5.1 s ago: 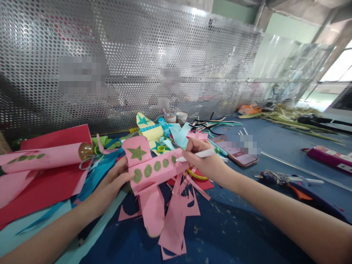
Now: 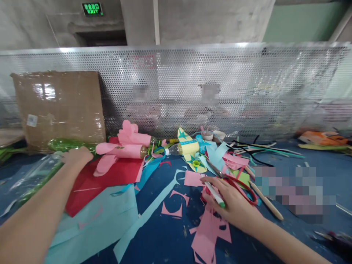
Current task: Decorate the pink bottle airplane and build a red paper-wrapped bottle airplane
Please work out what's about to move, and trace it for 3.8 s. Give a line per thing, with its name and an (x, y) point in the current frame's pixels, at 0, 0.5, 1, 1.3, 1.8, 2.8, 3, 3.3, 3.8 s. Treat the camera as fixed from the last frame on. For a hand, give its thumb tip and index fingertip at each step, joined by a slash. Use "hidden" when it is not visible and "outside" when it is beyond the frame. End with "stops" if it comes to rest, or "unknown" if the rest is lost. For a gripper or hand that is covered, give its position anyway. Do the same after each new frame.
white marker with green end: (215, 194) (216, 193) (220, 189) (229, 177) hidden hidden (232, 171) stops
light green plastic bottle: hidden hidden (170, 163) (182, 155) (178, 156) (171, 170) stops
right hand: (207, 191)/(202, 182) (208, 188)/(203, 182) (212, 183)/(209, 182) (219, 173)/(219, 170) (215, 175)/(208, 171) (209, 178)/(206, 180) (204, 182)/(202, 185) (196, 184)/(192, 183) (191, 175)/(187, 162)

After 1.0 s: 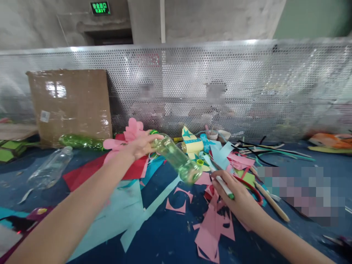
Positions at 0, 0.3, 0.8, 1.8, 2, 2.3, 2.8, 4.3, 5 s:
pink bottle airplane with small green dots: (117, 146) (117, 146) (117, 146) (117, 146) (117, 146) (117, 146) hidden (138, 152) (133, 151)
white marker with green end: (224, 187) (233, 175) hidden hidden (238, 170) stops
light green plastic bottle: (177, 159) (187, 153) (183, 153) (177, 166) stops
red paper sheet: (99, 172) (99, 172) (99, 172) (99, 172) (99, 172) (110, 177) (108, 171) (157, 237) (194, 225)
left hand: (164, 135)/(163, 135) (169, 147)/(167, 147) (166, 155)/(168, 149) (152, 157)/(148, 157) (133, 173)/(132, 165) (130, 174)/(135, 165) (132, 150)/(118, 154) (153, 154)/(153, 148) (175, 159)/(174, 153)
right hand: (216, 181)/(213, 179) (223, 171)/(224, 168) (219, 173)/(212, 169) (213, 176)/(210, 178) (209, 180)/(206, 182) (200, 181)/(196, 180) (195, 172)/(191, 160) (212, 225)/(195, 223) unknown

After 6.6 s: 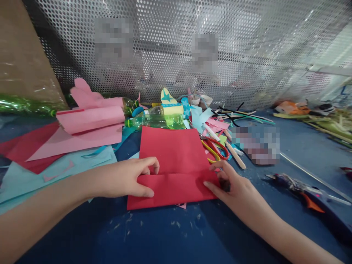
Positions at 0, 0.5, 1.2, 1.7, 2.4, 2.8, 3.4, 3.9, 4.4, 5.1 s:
right hand: (208, 181)/(210, 173) (206, 182)/(210, 178) (207, 184)/(209, 184) (215, 187)/(216, 192) (209, 185)/(213, 184) (207, 185)/(215, 188) (212, 185)/(218, 191) (214, 185)/(219, 192) (213, 185)/(218, 194) (213, 188)/(220, 194)

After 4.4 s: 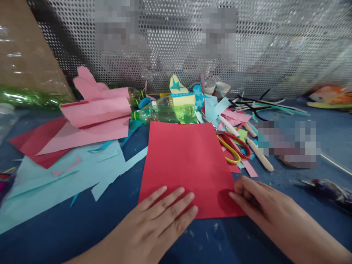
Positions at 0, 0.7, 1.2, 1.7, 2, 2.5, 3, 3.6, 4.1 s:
red paper sheet: (187, 169) (182, 169) (183, 177) (179, 183) (177, 183) (177, 183) (178, 180) stops
left hand: (171, 243)/(199, 213) (175, 236)/(201, 219) (172, 228)/(196, 209) (157, 224)/(165, 193) (142, 216)/(145, 185) (140, 212)/(149, 192) unknown
right hand: (233, 189)/(239, 201) (232, 193)/(242, 201) (239, 209)/(242, 207) (233, 210)/(236, 206) (235, 204)/(235, 193) (232, 207)/(237, 209) (232, 208)/(237, 209) (237, 207)/(237, 209) (238, 210)/(237, 205)

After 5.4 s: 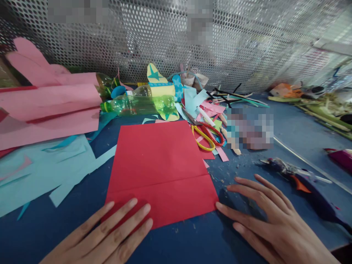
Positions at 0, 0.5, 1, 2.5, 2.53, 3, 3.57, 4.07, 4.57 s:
red paper sheet: (158, 172) (164, 176) (162, 170) (150, 152) (146, 152) (176, 79) (196, 60) (155, 103) (143, 91)
right hand: (236, 222)/(217, 204) (239, 221)/(220, 203) (211, 184)/(206, 166) (207, 113)/(200, 140) (204, 116)/(199, 142) (226, 115)/(207, 114) (193, 136)/(186, 108) (199, 132)/(200, 130) (201, 125)/(203, 133)

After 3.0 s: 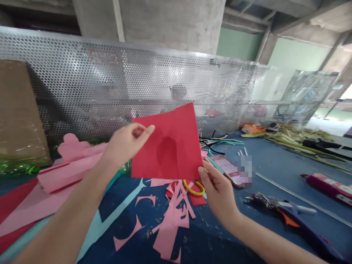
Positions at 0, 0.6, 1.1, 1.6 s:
red paper sheet: (168, 145) (176, 139) (156, 159) (147, 152)
scissors with red and yellow handles: (194, 187) (194, 187) (193, 182) (195, 176)
left hand: (155, 128)/(149, 134) (173, 157)/(176, 146) (138, 157)/(137, 155) (131, 154)/(130, 148)
right hand: (197, 170)/(189, 168) (180, 187)/(173, 168) (193, 179)/(194, 176) (190, 175)/(194, 180)

